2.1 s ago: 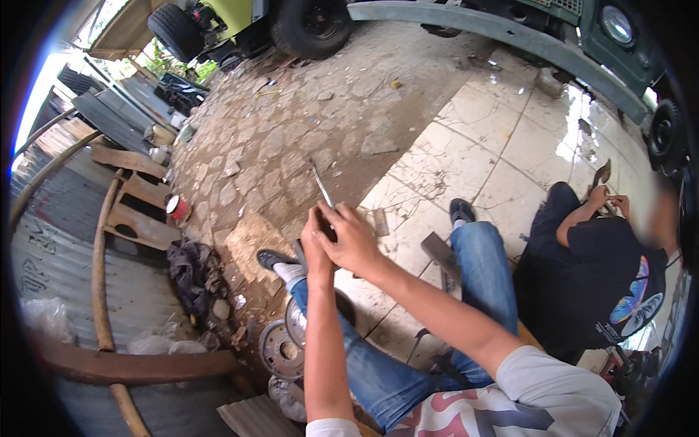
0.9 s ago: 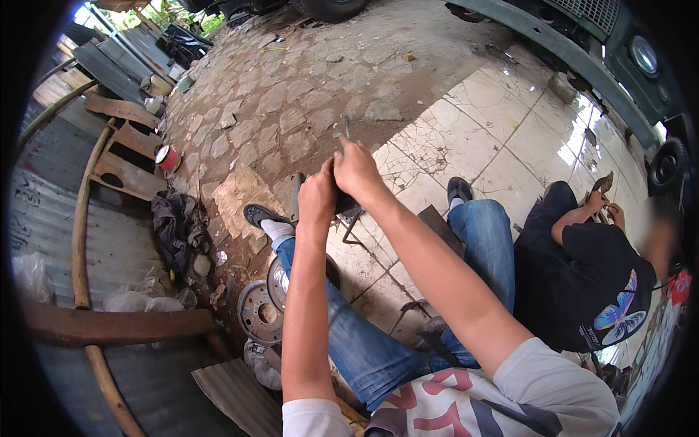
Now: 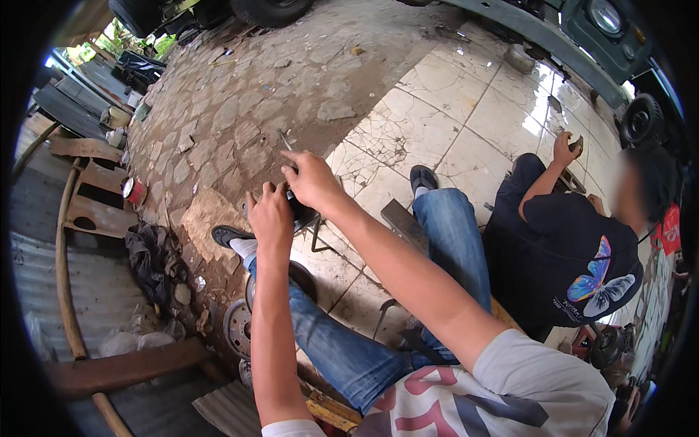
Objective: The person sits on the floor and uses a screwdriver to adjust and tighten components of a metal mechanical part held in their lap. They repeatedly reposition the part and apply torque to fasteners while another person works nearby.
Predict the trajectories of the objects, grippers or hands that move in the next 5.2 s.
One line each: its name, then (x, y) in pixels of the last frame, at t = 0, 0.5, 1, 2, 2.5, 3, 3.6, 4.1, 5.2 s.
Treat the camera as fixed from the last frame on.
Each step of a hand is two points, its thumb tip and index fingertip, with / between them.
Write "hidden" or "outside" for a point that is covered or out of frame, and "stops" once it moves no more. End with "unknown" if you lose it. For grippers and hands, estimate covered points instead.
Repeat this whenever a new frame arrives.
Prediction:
grey metal housing with tubular mounts and lever: (298, 209) (297, 209) (300, 220) (288, 209) (293, 205) (273, 203) (273, 212) stops
flat-bladed screwdriver: (287, 145) (302, 147) (291, 149) (298, 147) (299, 170) (307, 229) (304, 236) (305, 242) (296, 250)
left hand: (279, 196)/(282, 187) (274, 197)/(271, 181) (286, 199)/(284, 184) (278, 207)/(242, 189) (281, 204)/(237, 187) (255, 200)/(223, 207) (249, 207)/(225, 223) (240, 214)/(227, 226) (241, 214)/(232, 226)
right hand: (282, 168)/(284, 152) (297, 176)/(298, 158) (288, 176)/(288, 160) (292, 172)/(294, 159) (327, 214)/(313, 180) (336, 250)/(318, 224) (335, 248)/(319, 233) (329, 253)/(314, 235) (319, 263)/(304, 247)

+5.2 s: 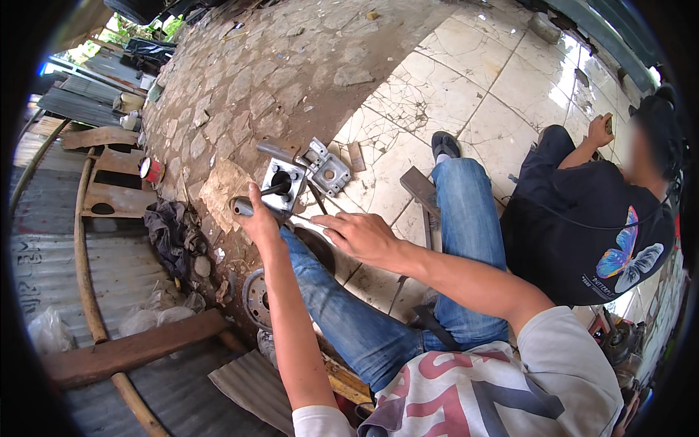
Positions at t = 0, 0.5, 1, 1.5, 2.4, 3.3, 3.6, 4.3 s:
flat-bladed screwdriver: (307, 220) (310, 226) (309, 226) (312, 227) (298, 220) (306, 202) (310, 205) (309, 199)
right hand: (330, 233)/(315, 217) (330, 237)/(316, 220) (329, 236)/(316, 219) (328, 238)/(316, 219) (327, 235)/(308, 217) (332, 223)/(315, 202) stops

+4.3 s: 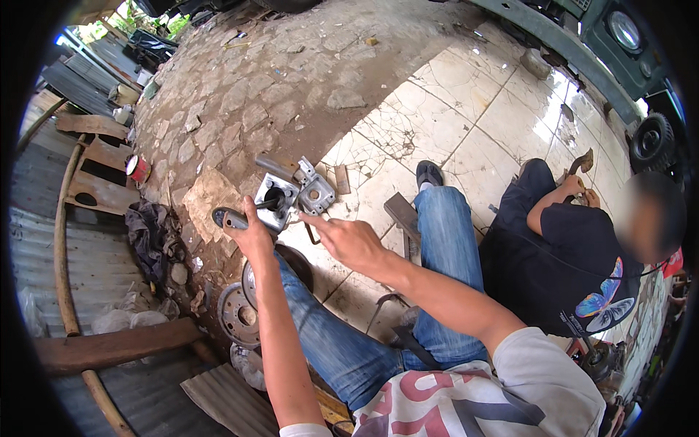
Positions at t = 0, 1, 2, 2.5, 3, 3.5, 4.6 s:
right hand: (321, 238)/(304, 217) (319, 241)/(306, 215) (317, 227)/(313, 212) (314, 226)/(312, 215) (313, 222)/(315, 221) (316, 221)/(320, 212) (313, 232)/(308, 214)

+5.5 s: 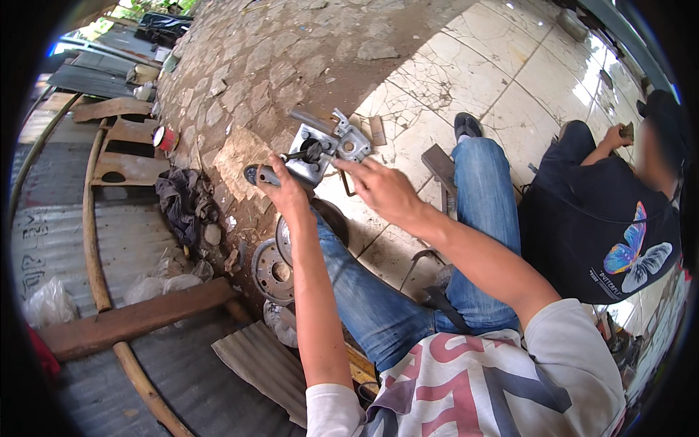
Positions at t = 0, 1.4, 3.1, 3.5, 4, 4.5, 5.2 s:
grey metal housing with tubular mounts and lever: (308, 151) (288, 186) (318, 170) (314, 166) (317, 161) (315, 155) (318, 147)
flat-bladed screwdriver: (331, 160) (330, 186) (370, 137) (363, 140) (364, 112) (346, 169) (340, 175)
left hand: (274, 155)/(263, 168) (281, 176)/(249, 151) (277, 148)/(288, 145) (247, 177)/(276, 156) (278, 156)/(286, 151) (280, 152)/(281, 146) (287, 153)/(288, 145)
right hand: (356, 185)/(341, 167) (357, 195)/(346, 186) (365, 151)/(376, 137) (341, 148)/(358, 134) (355, 125)/(365, 108) (368, 191)/(351, 170) (366, 193)/(345, 171)

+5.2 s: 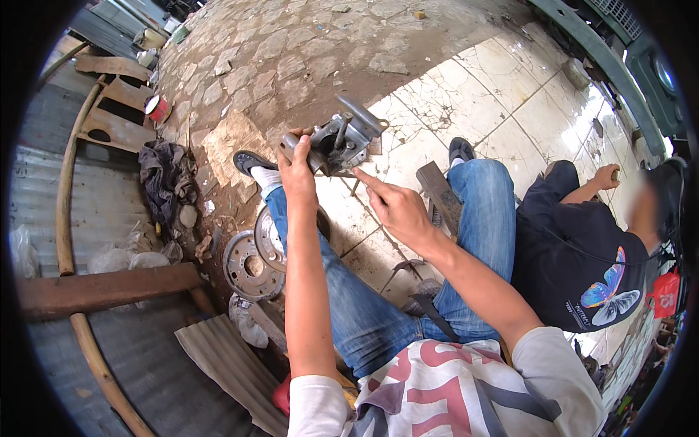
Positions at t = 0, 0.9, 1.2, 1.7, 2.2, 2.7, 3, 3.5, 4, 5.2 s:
grey metal housing with tubular mounts and lever: (333, 140) (319, 149) (320, 148) (327, 148) (321, 142) (326, 142) (327, 138) (337, 131) (333, 135) (324, 137)
flat-bladed screwdriver: (352, 170) (328, 175) (335, 180) (325, 164) (333, 181) (327, 165) (335, 173) (334, 157) (332, 161) (325, 171)
left hand: (302, 138)/(302, 131) (288, 148)/(291, 136) (289, 149)/(277, 128) (296, 153)/(277, 136) (290, 145)/(270, 127) (296, 140)/(300, 143) (293, 137)/(301, 141) (307, 132)/(310, 133) (305, 135)/(288, 136) (285, 133)/(294, 138)
right hand: (373, 194)/(359, 168) (351, 196)/(336, 175) (345, 191)/(331, 175) (335, 175)/(326, 156) (346, 199)/(337, 181) (343, 186)/(334, 168) (347, 192)/(338, 173) (342, 171)/(335, 151) (340, 180)/(333, 160) (340, 199)/(331, 170)

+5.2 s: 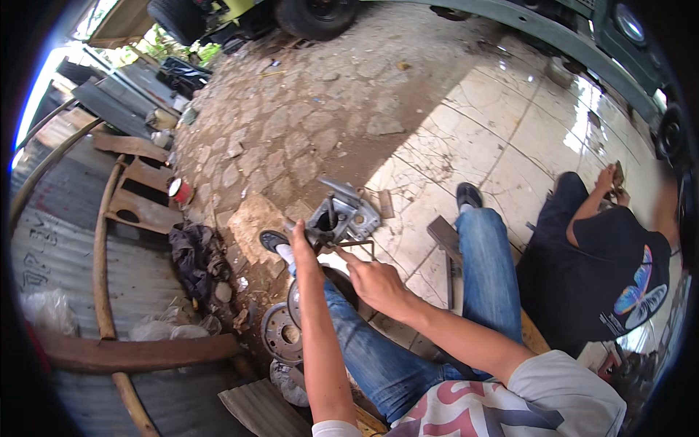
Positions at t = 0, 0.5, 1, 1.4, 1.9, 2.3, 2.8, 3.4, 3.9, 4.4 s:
grey metal housing with tubular mounts and lever: (331, 216) (341, 217) (333, 217) (340, 217) (333, 212) (342, 209) (340, 209) (346, 210) (338, 213) (332, 215)
flat-bladed screwdriver: (334, 249) (340, 243) (340, 247) (343, 248) (338, 242) (347, 239) (341, 233) (345, 230) (363, 226) (358, 230)
left hand: (295, 219)/(305, 220) (307, 219)/(309, 220) (301, 220)/(305, 219) (303, 216)/(305, 212) (301, 214)/(306, 214) (307, 210)/(308, 209) (310, 210)/(303, 212) (311, 205)/(310, 201) (307, 212)/(314, 208) (301, 218)/(304, 212)
right hand: (351, 272)/(340, 248) (353, 266)/(345, 243) (358, 270)/(348, 249) (366, 269)/(352, 250) (359, 261)/(349, 245) (365, 256)/(354, 241) (361, 249)/(350, 235) (364, 246)/(350, 230) (382, 250)/(366, 231) (378, 252)/(360, 233)

